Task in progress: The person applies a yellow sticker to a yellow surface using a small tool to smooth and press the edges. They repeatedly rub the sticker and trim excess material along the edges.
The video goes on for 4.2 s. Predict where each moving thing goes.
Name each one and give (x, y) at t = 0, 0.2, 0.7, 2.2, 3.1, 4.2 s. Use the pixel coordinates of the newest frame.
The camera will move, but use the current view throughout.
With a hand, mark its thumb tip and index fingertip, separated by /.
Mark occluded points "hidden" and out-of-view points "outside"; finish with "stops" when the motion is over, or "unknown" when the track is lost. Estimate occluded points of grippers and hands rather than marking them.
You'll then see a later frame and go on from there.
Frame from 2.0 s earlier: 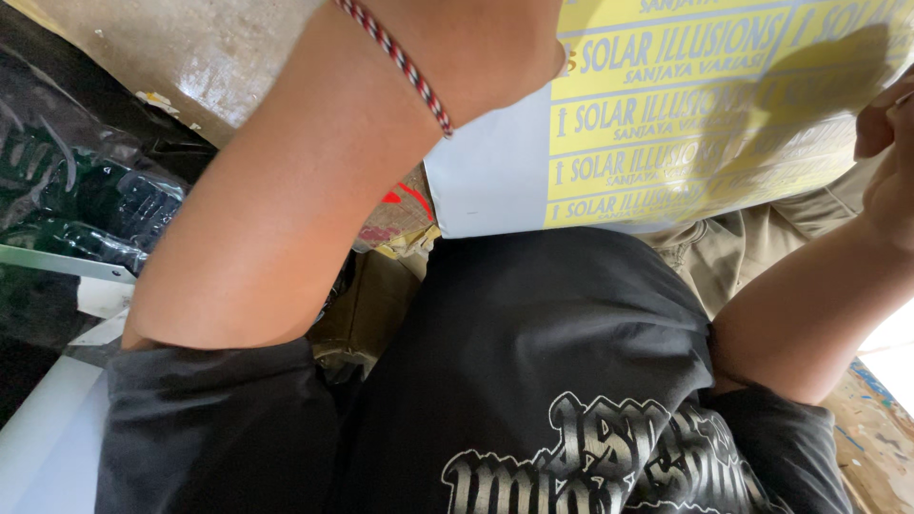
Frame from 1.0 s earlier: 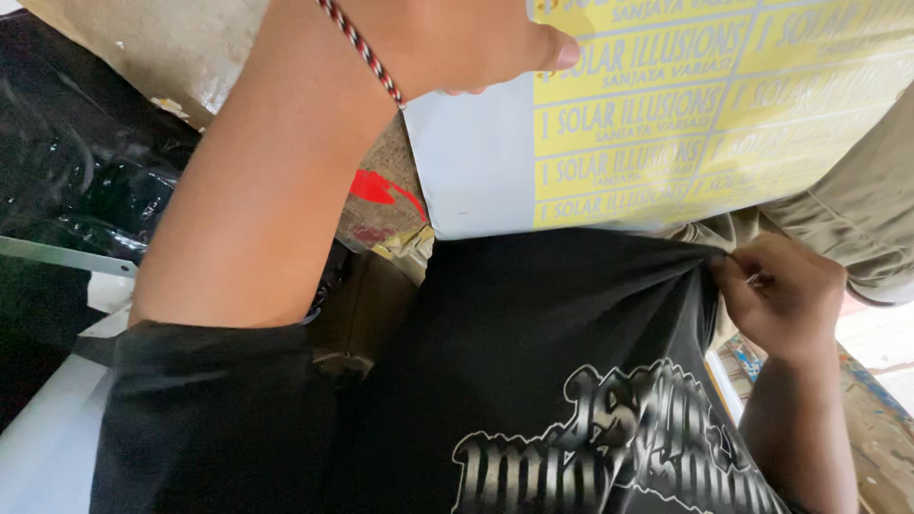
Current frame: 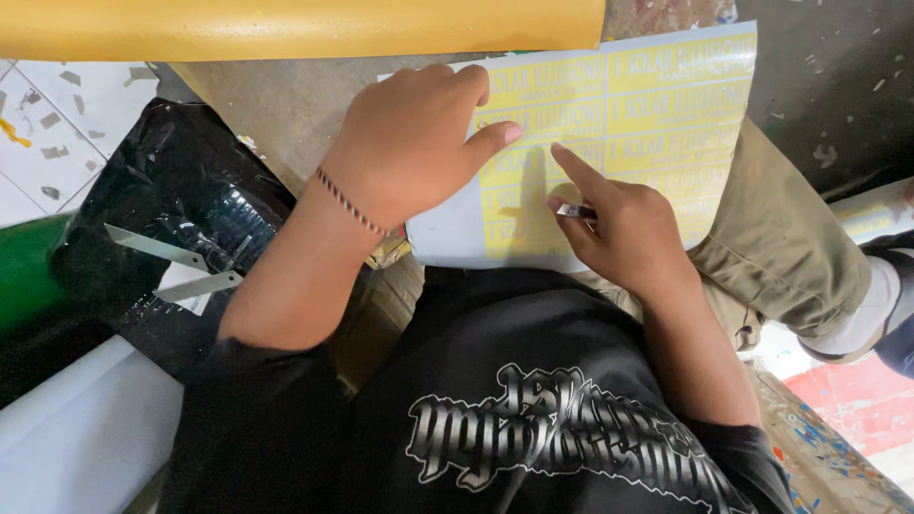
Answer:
white sticker sheet with yellow lettering: (574, 150) (572, 144) (576, 129) (547, 120) (557, 127) (555, 127)
small metal craft knife: (580, 213) (562, 181) (553, 169) (617, 192) (542, 49) (544, 52)
left hand: (505, 134)/(463, 116) (499, 110)/(482, 114) (489, 77)/(470, 86) (442, 32)/(452, 55) (469, 61)/(454, 50) (473, 70)/(455, 60)
right hand: (557, 209)/(558, 147) (547, 178)/(546, 112) (540, 165)/(539, 105) (582, 179)/(590, 173) (507, 68)/(549, 69) (503, 68)/(547, 72)

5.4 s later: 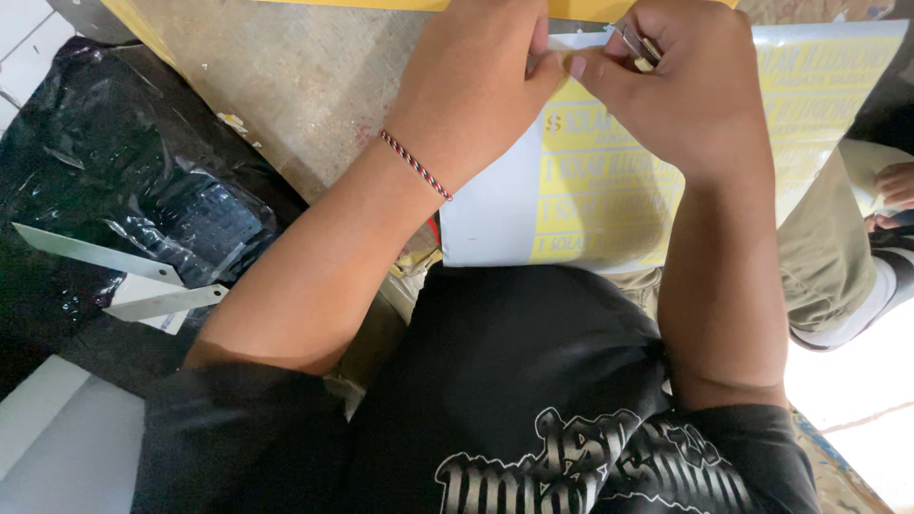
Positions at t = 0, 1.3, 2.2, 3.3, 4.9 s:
small metal craft knife: (641, 49) (642, 49) (640, 53) (640, 63) (656, 62)
left hand: (556, 58)/(526, 41) (548, 58)/(531, 50) (551, 54)/(527, 55) (554, 58)/(531, 63) (535, 43)/(524, 50)
right hand: (583, 64)/(628, 67) (592, 68)/(628, 67) (584, 57)/(606, 57) (598, 74)/(620, 70) (595, 58)/(610, 63)

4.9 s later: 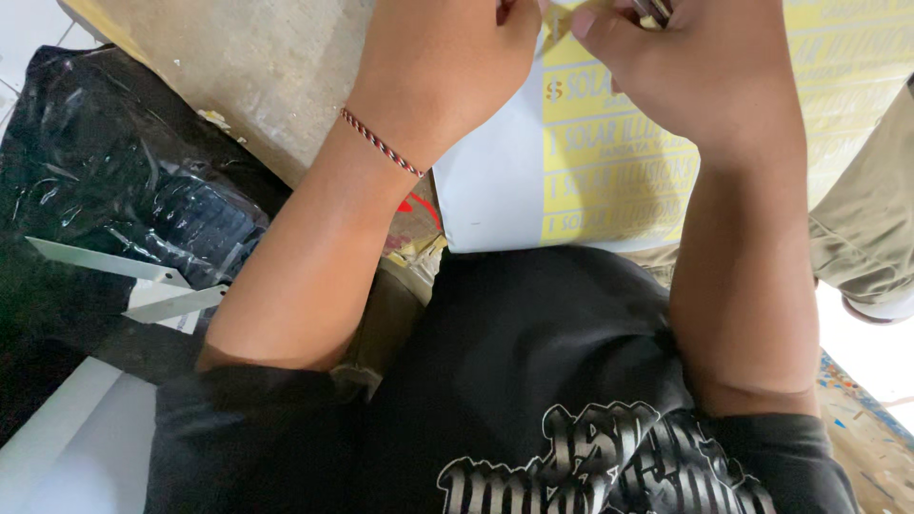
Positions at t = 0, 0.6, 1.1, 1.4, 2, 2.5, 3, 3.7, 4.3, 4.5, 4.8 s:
small metal craft knife: (654, 10) (637, 4) (626, 3) outside (623, 7) (651, 6) (676, 50) (643, 57) (638, 61) (634, 64) (636, 76)
left hand: (517, 2)/(505, 11) (535, 7)/(500, 25) (530, 4)/(504, 14) (531, 5)/(503, 10) (541, 7)/(500, 11) (536, 14)/(497, 8) stops
right hand: (583, 12)/(601, 16) (575, 9)/(600, 15) (560, 7)/(607, 20) outside/(616, 42) (570, 14)/(633, 39) (580, 13)/(620, 32) (633, 69)/(591, 25) (594, 59)/(571, 41) (583, 52)/(566, 42) (587, 59)/(566, 41) (582, 68)/(564, 42)

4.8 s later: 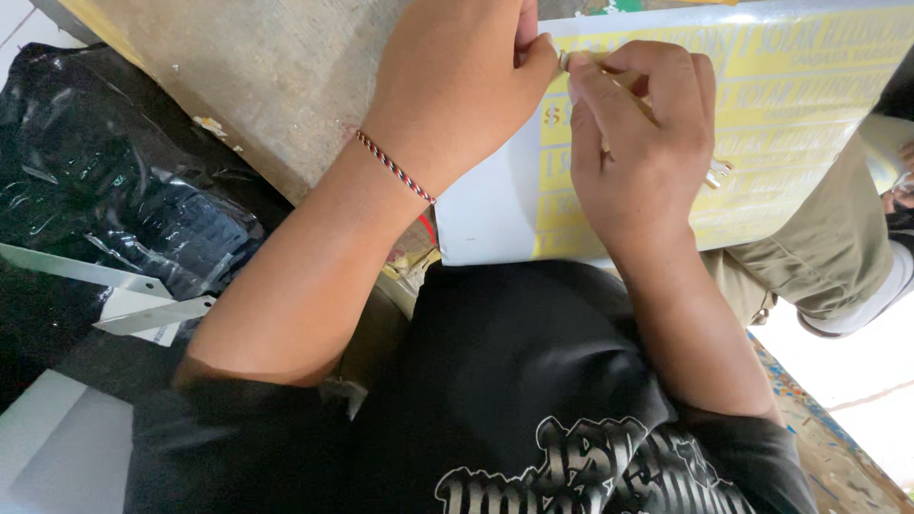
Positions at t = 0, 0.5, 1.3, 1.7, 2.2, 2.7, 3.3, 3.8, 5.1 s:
small metal craft knife: (643, 109) (644, 114) (712, 115) (729, 125) (612, 162) (685, 157) (782, 217) (793, 202) (686, 212)
left hand: (544, 42)/(517, 42) (556, 46)/(517, 45) (556, 49)/(515, 51) (551, 38)/(507, 56) (538, 45)/(506, 48) (537, 37)/(503, 40) (533, 46)/(506, 52) (543, 38)/(511, 49) (571, 35)/(523, 48)
right hand: (592, 98)/(578, 73) (588, 89)/(581, 69) (675, 103)/(675, 76) (713, 111)/(716, 88) (572, 141)/(593, 61) (664, 137)/(660, 73) (753, 194)/(759, 164) (766, 203)/(783, 140) (663, 211)/(668, 160)

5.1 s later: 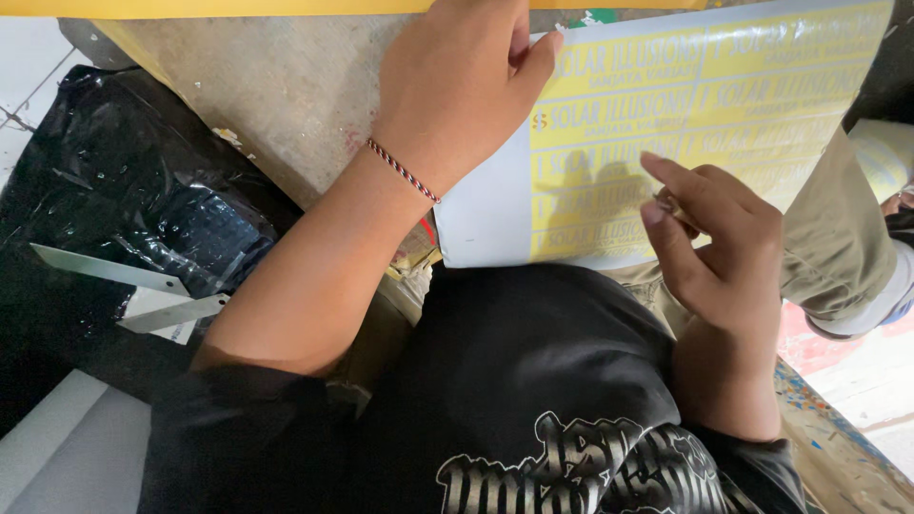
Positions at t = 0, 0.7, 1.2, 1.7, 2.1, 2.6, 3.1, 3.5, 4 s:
small metal craft knife: (671, 204) (673, 194) (764, 50) outside outside outside outside stops
left hand: (555, 43)/(511, 56) (572, 38)/(531, 43) (591, 116)/(613, 15) (579, 109)/(599, 9) stops
right hand: (650, 205)/(651, 155) (644, 184)/(649, 141) (735, 53)/(738, 10) outside outside outside outside stops

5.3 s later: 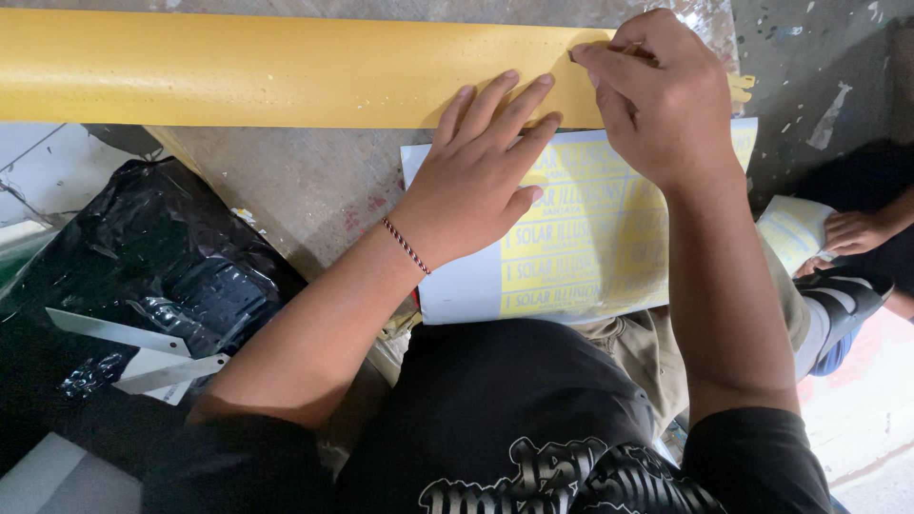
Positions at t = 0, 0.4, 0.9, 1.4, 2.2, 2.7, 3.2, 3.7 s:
small metal craft knife: (654, 69) (653, 72) (649, 68) (653, 65) (578, 267) (566, 270) stops
left hand: (537, 193)/(552, 122) (536, 193)/(551, 121) (536, 195)/(553, 123) (537, 194)/(552, 124) (504, 205)/(476, 204) (498, 202)/(484, 198) (502, 203)/(486, 195) (509, 197)/(496, 177)
right hand: (614, 77)/(588, 59) (614, 77)/(588, 58) (613, 81)/(582, 57) (620, 75)/(590, 53) (548, 272)/(517, 245) (550, 280)/(520, 254) stops

